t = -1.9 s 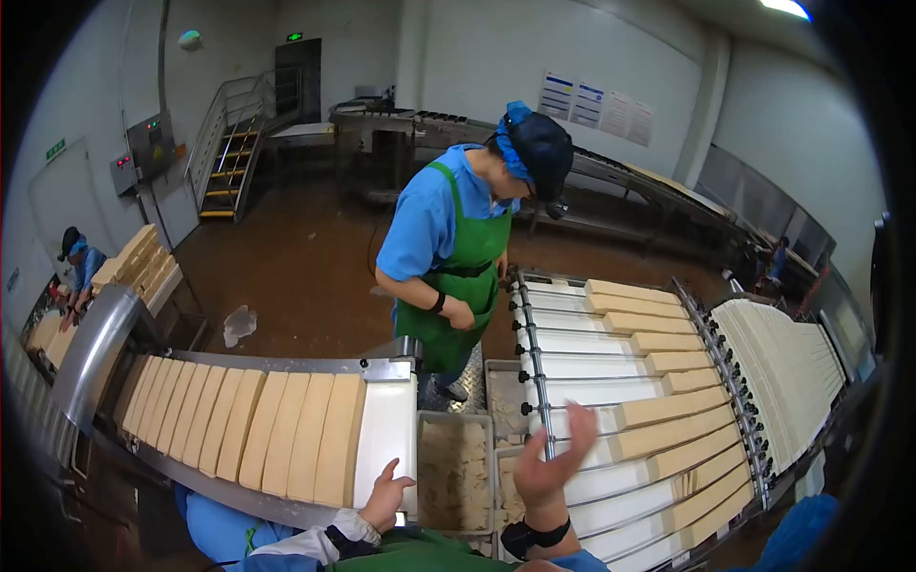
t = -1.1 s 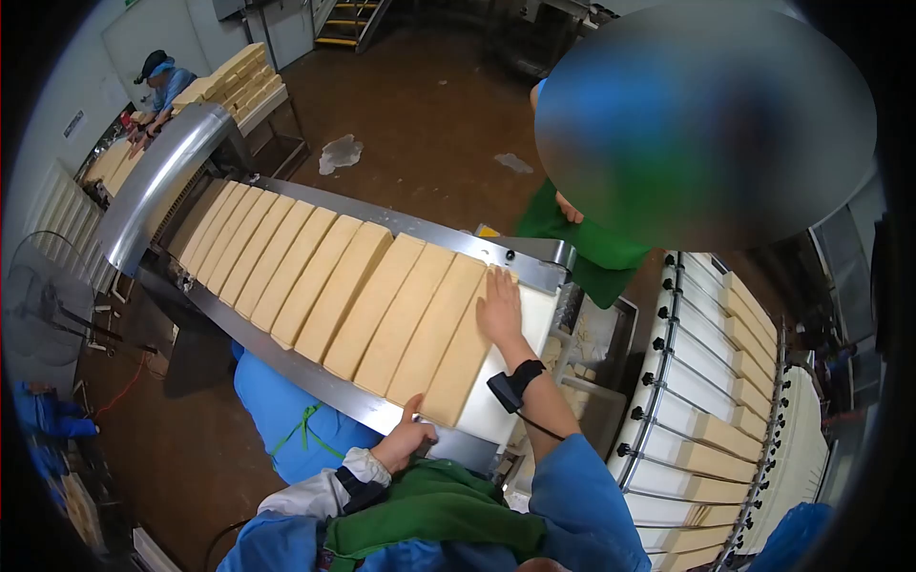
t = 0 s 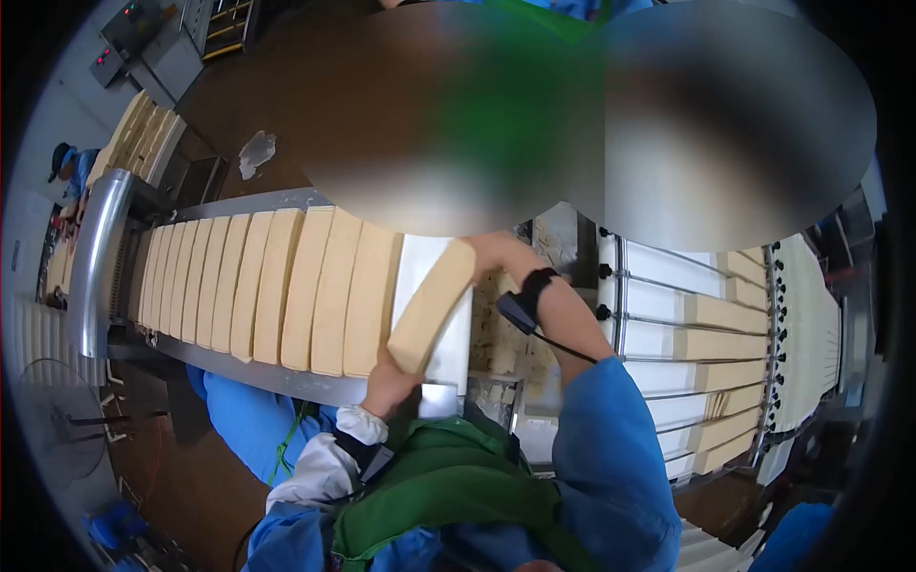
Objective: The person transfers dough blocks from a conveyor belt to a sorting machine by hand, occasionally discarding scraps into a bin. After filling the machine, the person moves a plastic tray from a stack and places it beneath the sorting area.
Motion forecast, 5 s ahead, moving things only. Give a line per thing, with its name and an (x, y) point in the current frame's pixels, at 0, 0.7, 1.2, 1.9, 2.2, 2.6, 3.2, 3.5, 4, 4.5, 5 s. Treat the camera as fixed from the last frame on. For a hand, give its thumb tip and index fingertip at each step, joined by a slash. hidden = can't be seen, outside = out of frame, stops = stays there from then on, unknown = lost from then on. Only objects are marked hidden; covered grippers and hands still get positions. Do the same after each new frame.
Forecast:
long pale dough block: (431, 305) (506, 289) (664, 260) (717, 282) stops
long pale dough block: (336, 290) (336, 290) (336, 290) (336, 290) (336, 290) (336, 290) (392, 304) (398, 304) (402, 295) (425, 297) (631, 364)
small dough scrap: hidden hidden hidden (665, 267) (630, 257) hidden hidden hidden hidden hidden hidden
left hand: (422, 375)/(388, 342) (461, 353)/(439, 320) (636, 266)/(636, 227) (664, 256)/(662, 252) (616, 264)/(609, 251) (434, 383)/(427, 373) (394, 378)/(366, 356) (388, 388)/(370, 353) (411, 377)/(377, 342) (418, 364)/(387, 336) (585, 387)/(595, 342)
right hand: (479, 283)/(449, 231) (534, 268)/(524, 246) (680, 276)/(690, 247) (662, 298)/(673, 292) (620, 302)/(625, 286) (540, 301)/(538, 285) (362, 261)/(361, 230) (372, 244)/(378, 217) (388, 236)/(405, 216) (481, 282)/(457, 244) (672, 380)/(686, 351)

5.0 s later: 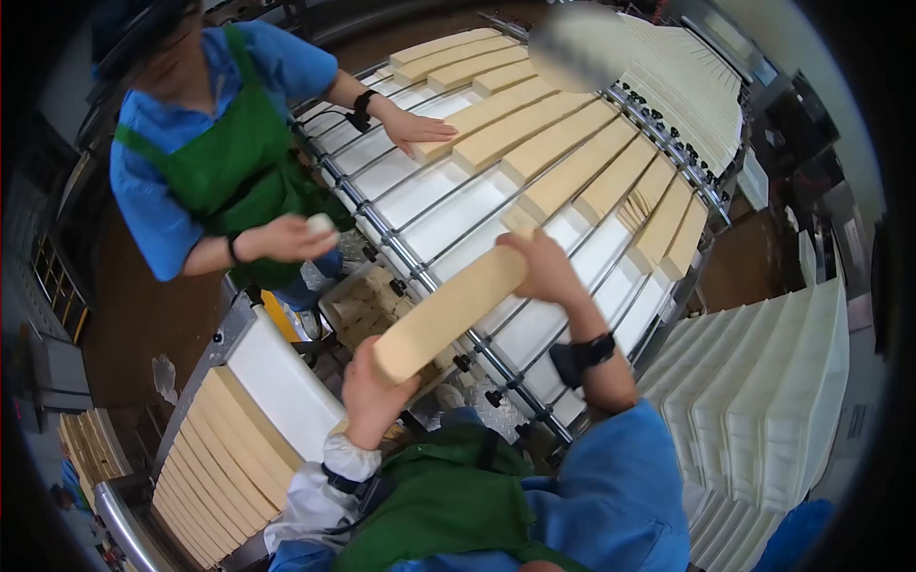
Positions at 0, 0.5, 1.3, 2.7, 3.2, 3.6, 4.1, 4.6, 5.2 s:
long pale dough block: (449, 312) (536, 261) (555, 243) stops
long pale dough block: (229, 443) (229, 443) (229, 443) (281, 419) (377, 382) (555, 306) (586, 273) (600, 249) (624, 220)
small dough scrap: hidden hidden hidden hidden hidden hidden (536, 320) (570, 288) (573, 284)
left hand: (412, 377)/(380, 338) (501, 303)/(478, 272) (303, 421)/(272, 413) (309, 472)/(275, 457) (358, 438)/(326, 410) (532, 369)/(506, 334) (544, 320)/(531, 314) (566, 287)/(566, 287) (565, 289)/(564, 289)
right hand: (514, 277)/(497, 243) (562, 261)/(551, 229) (470, 299)/(473, 259) (263, 375)/(266, 329) (423, 353)/(407, 324) (595, 285)/(584, 246) (605, 195)/(631, 201) (637, 198)/(667, 202) (576, 262)/(607, 218)

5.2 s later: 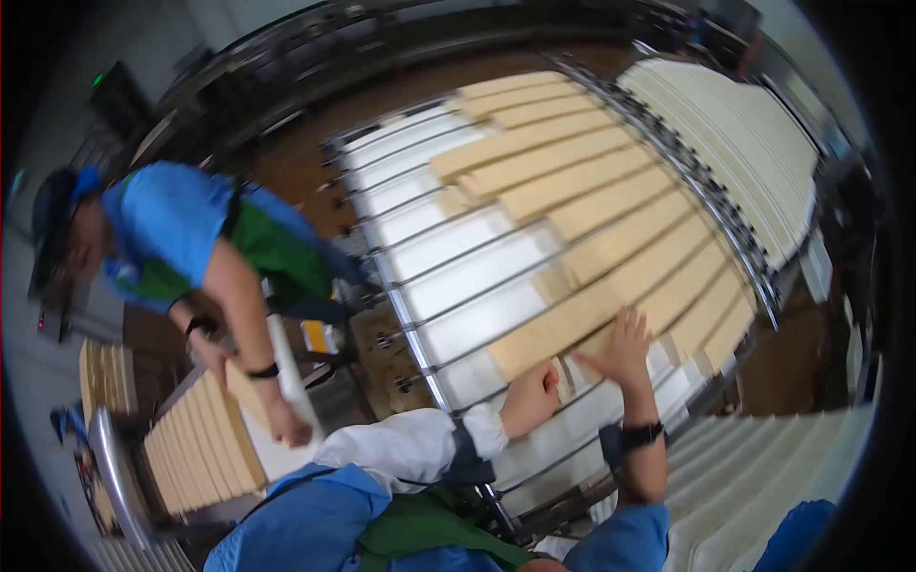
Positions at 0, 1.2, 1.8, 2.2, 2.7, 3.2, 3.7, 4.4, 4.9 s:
long pale dough block: hidden (227, 432) (251, 421) (281, 424) (535, 460) (622, 395) (643, 378) stops
left hand: (552, 381)/(552, 380) (263, 486)/(253, 470) (271, 473)/(255, 451) (284, 457)/(265, 435) (478, 517)/(476, 463) (582, 425)/(574, 392) (496, 445)/(491, 416) (267, 484)/(246, 479) (251, 485)/(252, 475)
right hand: (578, 353)/(628, 308) (226, 395)/(219, 374) (252, 371)/(261, 338) (328, 405)/(312, 380) (607, 434)/(598, 397) (607, 438)/(640, 406) (563, 416)/(588, 384) (224, 422)/(210, 404) (211, 397)/(205, 377)

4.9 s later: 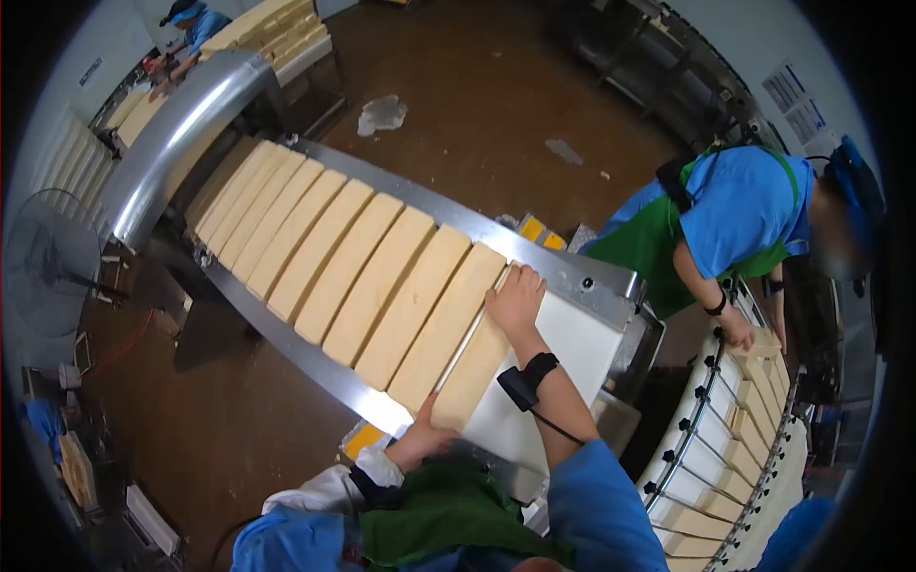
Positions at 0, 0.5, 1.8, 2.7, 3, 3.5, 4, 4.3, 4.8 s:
long pale dough block: (475, 365) (527, 394) outside outside outside outside hidden hidden hidden
long pale dough block: (412, 306) (412, 306) (412, 306) (412, 306) (412, 306) (412, 306) (412, 306) (412, 306) (470, 347)
small dough scrap: hidden hidden hidden outside (639, 496) hidden hidden hidden hidden
left hand: (457, 436)/(434, 399) (477, 436)/(476, 390) outside outside (616, 524)/(619, 514) (619, 494)/(618, 477) (579, 496)/(569, 483) (522, 479)/(515, 462) (455, 433)/(426, 389)
right hand: (495, 291)/(515, 267) (573, 360)/(608, 351) outside outside (634, 551)/(656, 551) (616, 522)/(643, 523) (627, 519)/(641, 520) (593, 473)/(611, 451) (489, 296)/(512, 267)

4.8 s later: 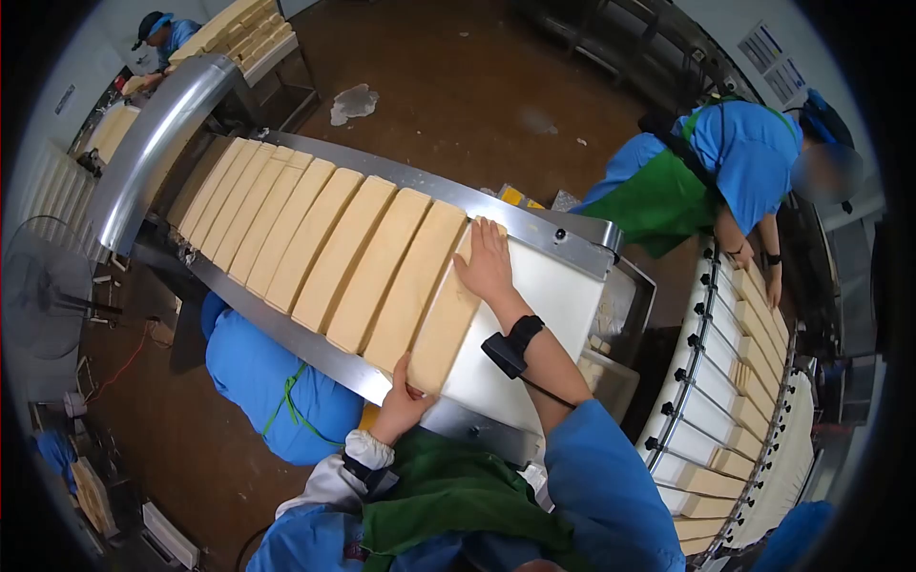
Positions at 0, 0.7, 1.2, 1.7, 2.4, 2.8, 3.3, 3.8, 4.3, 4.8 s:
long pale dough block: (449, 312) (471, 317) (538, 360) (702, 409) (734, 433) stops
long pale dough block: (379, 269) (379, 269) (379, 269) (379, 269) (379, 269) (379, 269) (379, 269) (428, 306) (432, 310) (496, 342)
left hand: (437, 397)/(405, 355) (446, 399)/(430, 355) (476, 390)/(468, 342) (665, 410)/(680, 377) (711, 417)/(712, 409) (697, 411)/(695, 404) (505, 411)/(497, 394) (414, 387)/(387, 352) (414, 381)/(394, 347) (447, 398)/(439, 347)
right hand: (458, 254)/(479, 223) (480, 240)/(486, 234) (559, 361)/(569, 329) (702, 425)/(725, 399) (705, 470)/(716, 466) (692, 458)/(702, 450) (621, 414)/(631, 397) (439, 272)/(451, 238) (444, 234)/(459, 220) (536, 292)/(564, 286)

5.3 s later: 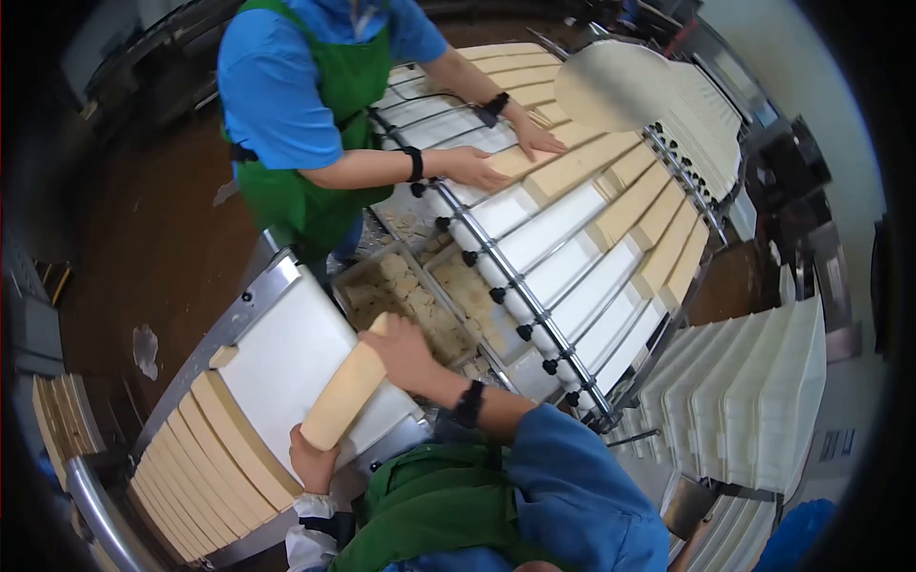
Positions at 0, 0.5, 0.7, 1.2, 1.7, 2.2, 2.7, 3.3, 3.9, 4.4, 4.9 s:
long pale dough block: (346, 389) (542, 236) (554, 223) (559, 219) (595, 193) (586, 191) stops
long pale dough block: (225, 456) (225, 456) (225, 456) (225, 456) (225, 456) (225, 456) (257, 436) (270, 436) (326, 411) (536, 329) (606, 277)
small dough scrap: hidden hidden hidden (534, 234) (510, 244) hidden hidden hidden hidden hidden hidden
left hand: (337, 442)/(306, 425) (524, 275)/(496, 244) (527, 248)/(506, 235) (538, 234)/(531, 230) (503, 249)/(499, 245) (358, 408)/(342, 404) (305, 497)/(281, 497) (293, 491)/(267, 490) (318, 466)/(284, 453) (511, 391)/(493, 347) (596, 305)/(583, 280)
right hand: (382, 356)/(364, 335) (565, 209)/(570, 190) (574, 176)/(592, 187) (601, 181)/(624, 185) (542, 226)/(562, 191) (435, 342)/(421, 318) (230, 439)/(208, 413) (210, 404)/(204, 381) (348, 399)/(321, 367) (590, 303)/(583, 273) (632, 276)/(639, 247)

